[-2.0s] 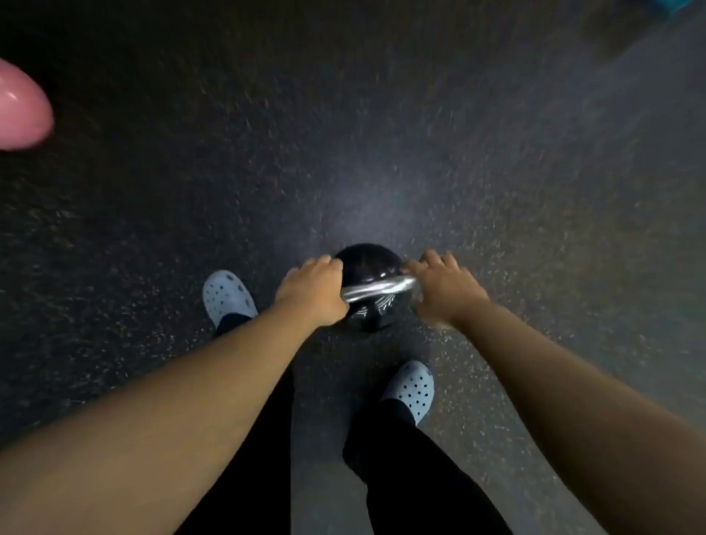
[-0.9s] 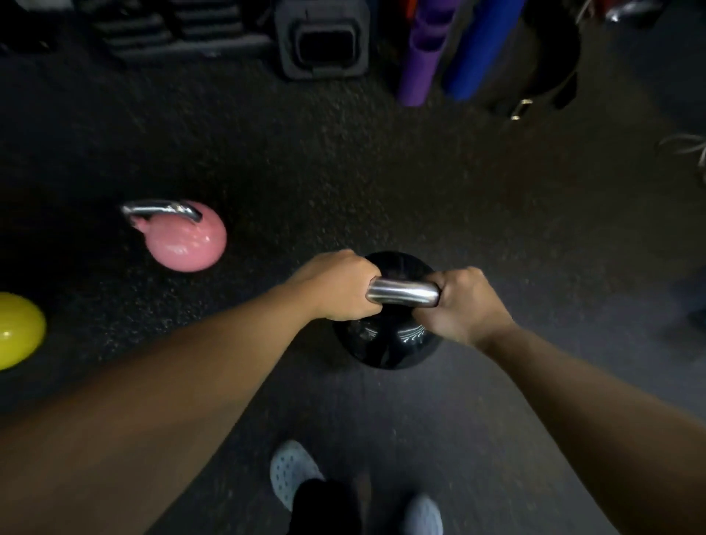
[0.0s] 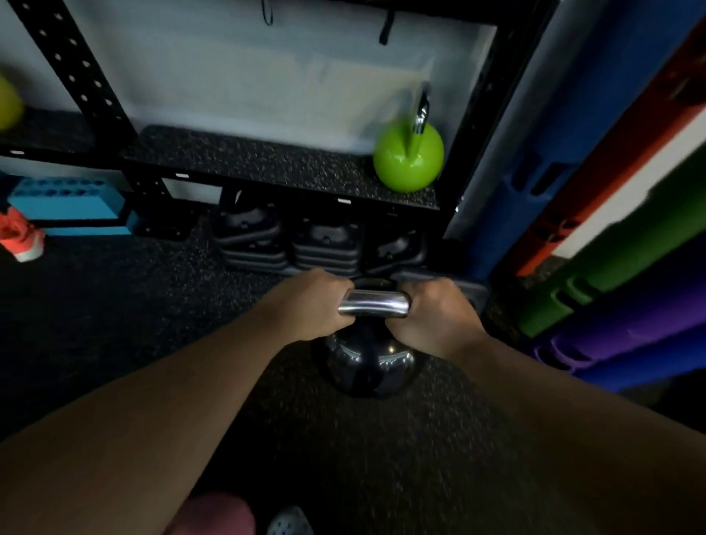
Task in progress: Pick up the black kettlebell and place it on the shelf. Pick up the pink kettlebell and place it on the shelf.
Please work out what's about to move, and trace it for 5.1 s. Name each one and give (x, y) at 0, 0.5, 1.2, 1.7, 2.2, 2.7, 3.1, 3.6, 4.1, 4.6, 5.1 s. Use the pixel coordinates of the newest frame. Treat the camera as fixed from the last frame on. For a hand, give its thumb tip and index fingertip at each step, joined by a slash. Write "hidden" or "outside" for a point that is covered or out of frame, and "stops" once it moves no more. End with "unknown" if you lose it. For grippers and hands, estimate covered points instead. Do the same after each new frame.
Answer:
black kettlebell: (370, 349) (325, 202) (330, 141) (334, 143) (338, 138) stops
pink kettlebell: (212, 516) (212, 516) (212, 516) (212, 516) (212, 516) (212, 516) (212, 516) outside (161, 505) (142, 316) (200, 183)
left hand: (349, 317)/(340, 313) (312, 162)/(310, 153) (320, 106)/(321, 99) (326, 100)/(326, 89) (260, 140)/(257, 119) (77, 375)/(64, 354) outside outside (87, 516)/(84, 521) (96, 284)/(88, 285) (171, 138)/(173, 110)
right hand: (395, 317)/(404, 321) (342, 161)/(340, 157) (344, 107)/(345, 102) (348, 105)/(354, 98) (285, 117)/(274, 97) (122, 327)/(99, 317) outside outside (112, 478)/(104, 468) (129, 271)/(135, 262) (197, 136)/(197, 137)

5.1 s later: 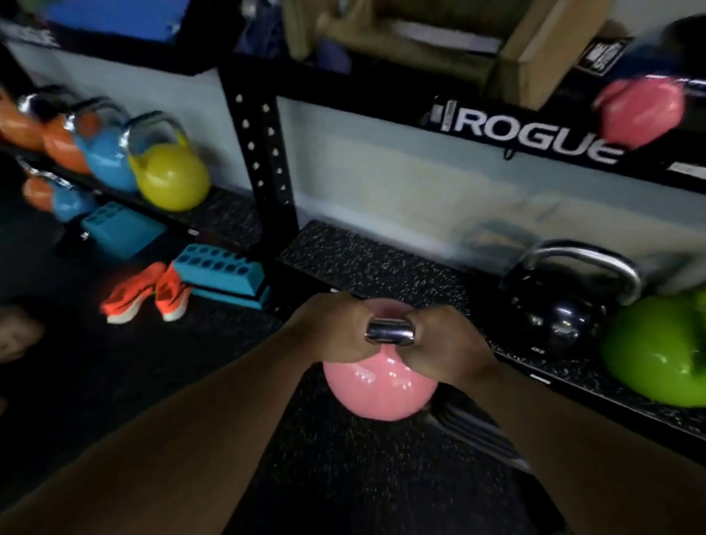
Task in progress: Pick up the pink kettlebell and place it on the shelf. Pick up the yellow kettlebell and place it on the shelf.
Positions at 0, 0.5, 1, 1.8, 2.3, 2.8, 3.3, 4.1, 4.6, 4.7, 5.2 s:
pink kettlebell: (381, 368) (371, 266) (372, 256) (378, 253) stops
yellow kettlebell: outside outside outside outside outside outside outside outside (26, 382) (51, 332) (136, 227)
left hand: (376, 340)/(387, 301) (363, 240)/(360, 229) (368, 212)/(366, 205) (379, 203)/(378, 191) (259, 248)/(264, 229) outside outside outside outside (22, 302)/(13, 298) (129, 199)/(123, 194)
right hand: (409, 340)/(404, 334) (387, 239)/(384, 229) (389, 215)/(392, 212) (402, 210)/(405, 202) (287, 244)/(284, 228) (4, 531)/outside outside outside (22, 343)/(32, 336) (48, 300)/(58, 295) (152, 198)/(156, 200)

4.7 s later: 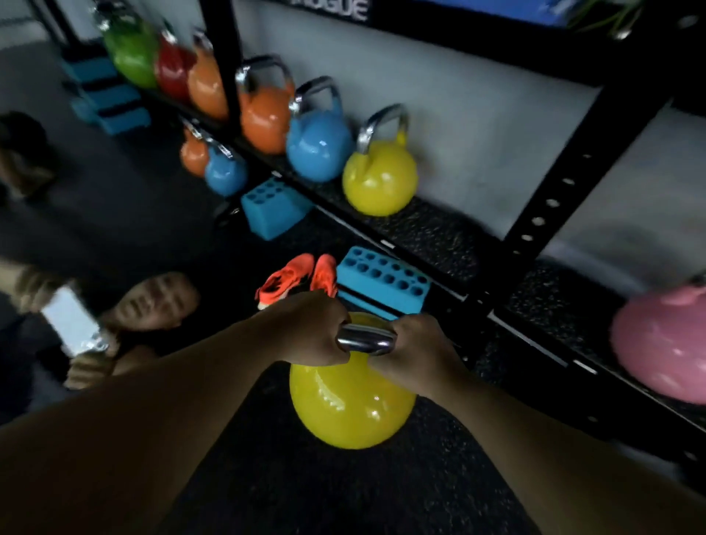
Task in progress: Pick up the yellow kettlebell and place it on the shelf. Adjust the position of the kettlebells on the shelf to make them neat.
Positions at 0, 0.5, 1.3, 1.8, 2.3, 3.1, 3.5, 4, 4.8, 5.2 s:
yellow kettlebell: (352, 388) (421, 262) (445, 205) (451, 209) (455, 206) (463, 212) stops
left hand: (340, 353)/(327, 343) (421, 225)/(414, 217) (453, 168)/(456, 163) (467, 164)/(469, 156) (466, 175)/(495, 146) outside outside outside outside outside
right hand: (377, 360)/(394, 359) (454, 230)/(455, 232) (477, 176)/(477, 172) (489, 171)/(492, 164) (490, 179)/(511, 157) outside outside outside outside outside

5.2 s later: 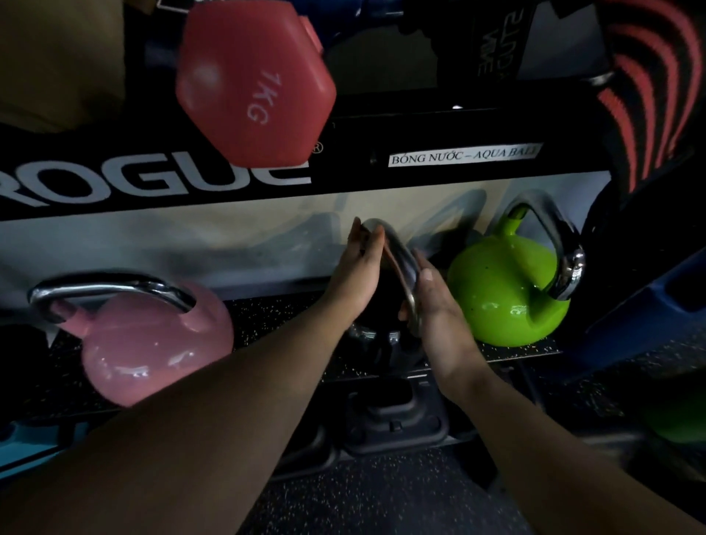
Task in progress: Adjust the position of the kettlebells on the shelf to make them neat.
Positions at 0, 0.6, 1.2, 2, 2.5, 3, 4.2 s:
black kettlebell: (388, 325) (369, 325) (368, 324) (339, 310) stops
pink kettlebell: (157, 342) (157, 342) (157, 342) (166, 348) (147, 350) (132, 343) (128, 345)
left hand: (379, 227)/(367, 219) (369, 222)/(365, 215) (373, 229)/(363, 219) (53, 276)/(27, 298) (53, 255)/(85, 261) (43, 230)/(108, 235) (60, 236)/(102, 250)
right hand: (424, 269)/(411, 246) (393, 272)/(392, 245) (393, 275)/(390, 248) (93, 281)/(128, 268) (58, 287)/(70, 271) (45, 283)/(68, 256) (32, 290)/(60, 264)

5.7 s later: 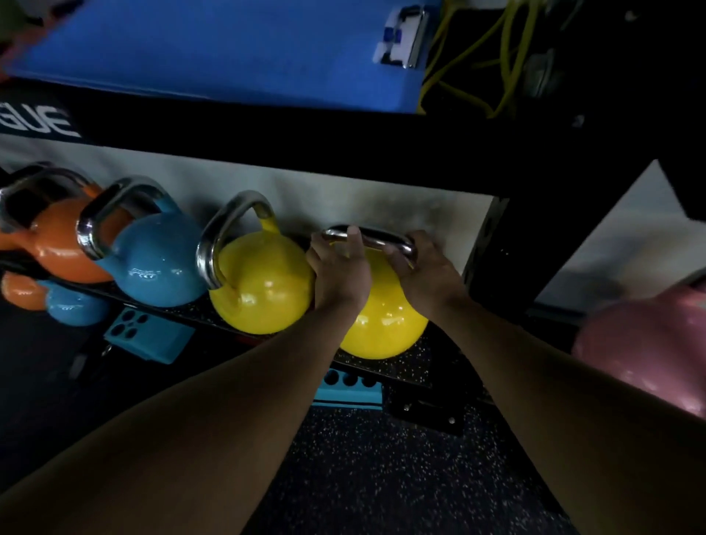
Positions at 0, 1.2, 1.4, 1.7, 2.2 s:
yellow kettlebell: (381, 309) (367, 307) stops
left hand: (350, 225)/(324, 232) (361, 210)/(369, 199) (361, 212)/(369, 202) (360, 214)/(372, 206) (360, 213)/(372, 208)
right hand: (387, 246)/(400, 240) (376, 248)/(379, 226) stops

